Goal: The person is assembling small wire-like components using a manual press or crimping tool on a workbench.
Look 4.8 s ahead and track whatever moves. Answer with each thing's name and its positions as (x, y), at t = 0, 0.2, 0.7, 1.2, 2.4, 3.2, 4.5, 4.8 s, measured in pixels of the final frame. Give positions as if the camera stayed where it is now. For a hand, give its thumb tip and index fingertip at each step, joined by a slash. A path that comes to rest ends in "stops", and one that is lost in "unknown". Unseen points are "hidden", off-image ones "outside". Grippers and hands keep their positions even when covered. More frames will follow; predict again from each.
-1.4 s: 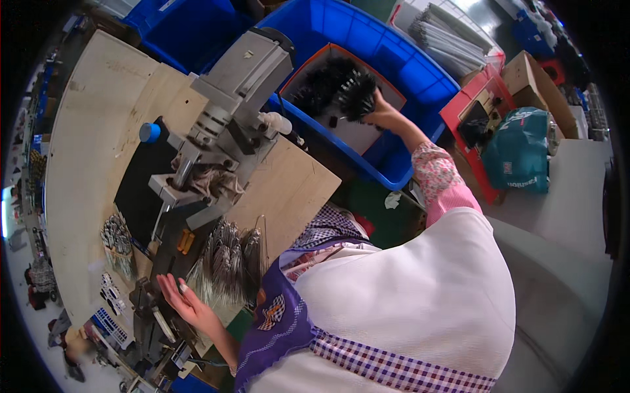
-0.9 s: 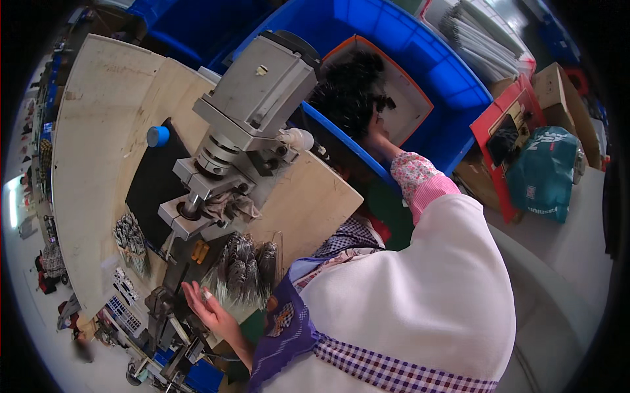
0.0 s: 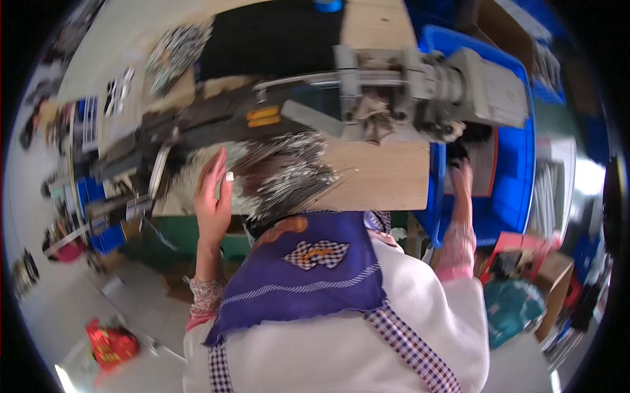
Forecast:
flat grey metal bar: (313, 118) (313, 118) (303, 104) (373, 147) hidden hidden hidden hidden
small yellow grooved holder: (263, 117) (263, 117) (263, 117) (263, 117) (263, 117) (263, 117) hidden (236, 85)
sliding clamp with silver handle: (159, 171) (159, 171) (159, 171) (159, 171) hidden (221, 140) stops
thin folded metal wire: (335, 178) (335, 178) (335, 178) (340, 166) (205, 92) (197, 101) (233, 82) (226, 80)
left hand: (224, 181)/(218, 156) (182, 224)/(167, 214) (159, 238)/(144, 244) (202, 196)/(188, 180) (189, 103)/(185, 98) (233, 151)/(225, 146) (229, 92)/(243, 100) (222, 91)/(241, 98)
right hand: (449, 164)/(456, 156) (411, 194)/(401, 176) (312, 104)/(318, 91) (361, 151)/(366, 147) (217, 91)/(213, 84) (223, 107)/(211, 100) (240, 71)/(234, 68) (231, 77)/(237, 74)

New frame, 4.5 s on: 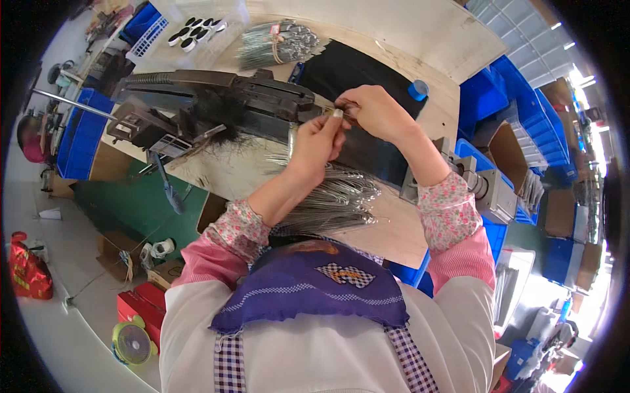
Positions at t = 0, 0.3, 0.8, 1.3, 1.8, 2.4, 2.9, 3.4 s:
flat grey metal bar: hidden hidden (377, 84) (331, 104) (337, 86) (383, 179) (400, 224) (473, 221)
small yellow grooved holder: hidden (346, 113) (336, 109) (331, 115) (332, 107) (345, 125) (355, 139) (355, 139)
lever with blue-grey grip: (172, 197) (172, 197) (172, 197) (172, 197) (172, 197) (172, 197) (172, 197) (137, 206)
thin folded metal wire: hidden hidden hidden hidden hidden hidden (374, 220) (427, 212)
left hand: (338, 114)/(345, 128) (336, 110)/(346, 126) (297, 93)/(348, 106) (293, 100)/(333, 101) (289, 99)/(334, 104) (296, 89)/(327, 101) (299, 183)/(316, 156) (149, 200)/(126, 196)
right hand: (353, 105)/(348, 99) (353, 106)/(350, 105) (381, 108)/(365, 82) (350, 107)/(344, 100) (349, 99)/(346, 87) (345, 134)/(346, 120) (388, 225)/(390, 224) (468, 208)/(461, 205)

